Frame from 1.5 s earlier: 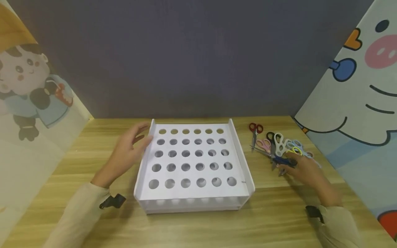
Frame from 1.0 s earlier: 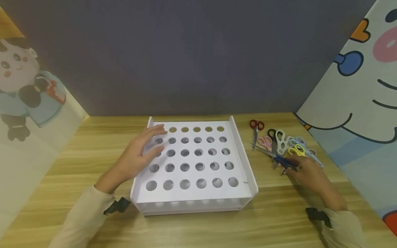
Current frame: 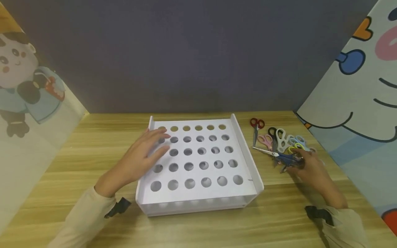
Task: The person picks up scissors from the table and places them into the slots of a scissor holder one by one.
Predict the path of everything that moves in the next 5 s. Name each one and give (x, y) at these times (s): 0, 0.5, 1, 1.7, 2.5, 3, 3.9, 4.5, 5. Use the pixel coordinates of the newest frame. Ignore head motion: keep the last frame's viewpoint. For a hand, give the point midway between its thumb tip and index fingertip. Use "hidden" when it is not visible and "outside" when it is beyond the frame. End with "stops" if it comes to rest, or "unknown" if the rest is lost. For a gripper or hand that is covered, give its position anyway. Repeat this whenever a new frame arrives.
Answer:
dark blue-handled scissors: (279, 156) (281, 150) (281, 147) (278, 132) (275, 103) (243, 109) (224, 123) stops
left hand: (169, 143) (168, 144) (168, 142) (157, 135) (163, 138) (167, 143) stops
right hand: (293, 160) (298, 151) (299, 144) (295, 124) (292, 90) (260, 102) (233, 118) (239, 113) (255, 109)

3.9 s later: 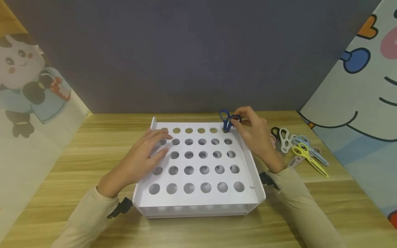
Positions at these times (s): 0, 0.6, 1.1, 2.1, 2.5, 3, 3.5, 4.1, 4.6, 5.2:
red-handled scissors: (259, 129) (259, 129) (259, 129) (255, 125) (252, 129) (251, 137) (250, 135) (256, 129) (258, 122) (259, 116)
right hand: (236, 117) (242, 113) (258, 109) (252, 132) (250, 130) (251, 138) (250, 133) (254, 121) (257, 115) (259, 108)

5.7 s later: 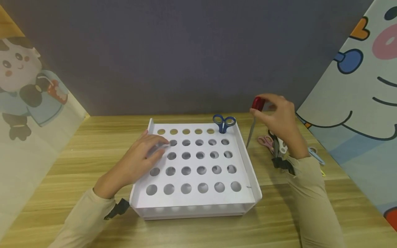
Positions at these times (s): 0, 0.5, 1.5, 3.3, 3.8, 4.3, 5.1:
red-handled scissors: (256, 112) (259, 106) (260, 93) (199, 122) (196, 123) stops
right hand: (257, 104) (261, 98) (266, 84) (198, 123) (202, 121) (235, 111) (259, 120)

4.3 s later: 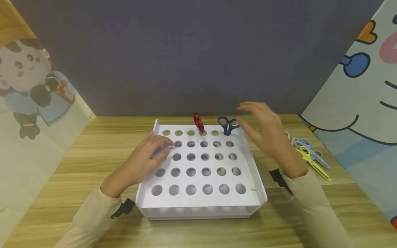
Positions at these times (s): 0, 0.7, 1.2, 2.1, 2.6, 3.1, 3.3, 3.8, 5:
pink scissors: (272, 145) (272, 145) (269, 144) (265, 143) (262, 144) (263, 140) (263, 135) (262, 129) (269, 119)
right hand: (240, 114) (264, 122) (265, 139) (264, 143) (262, 143) (259, 132) (259, 127) (259, 121) (272, 112)

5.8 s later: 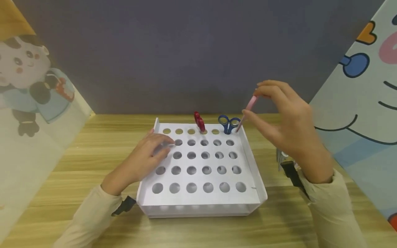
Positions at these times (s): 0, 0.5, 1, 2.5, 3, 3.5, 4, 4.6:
pink scissors: (248, 110) (205, 109) (177, 110) (179, 129) stops
right hand: (253, 105) (207, 101) (174, 107) (190, 123) (219, 118) (250, 117) (271, 119) (285, 120)

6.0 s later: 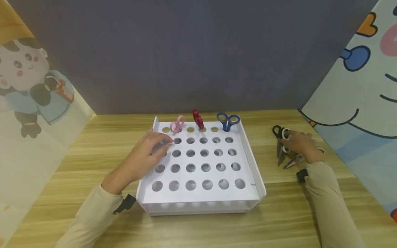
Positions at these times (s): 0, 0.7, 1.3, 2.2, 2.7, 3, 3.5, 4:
white-handled scissors: (285, 143) (283, 140) (275, 141) (278, 134) (281, 125) (279, 123) (277, 119) (279, 114)
black-handled scissors: (279, 137) (275, 139) (268, 137) stops
right hand: (285, 137) (284, 136) (276, 135) (278, 128) (284, 114) (283, 110) (282, 105) (285, 102)

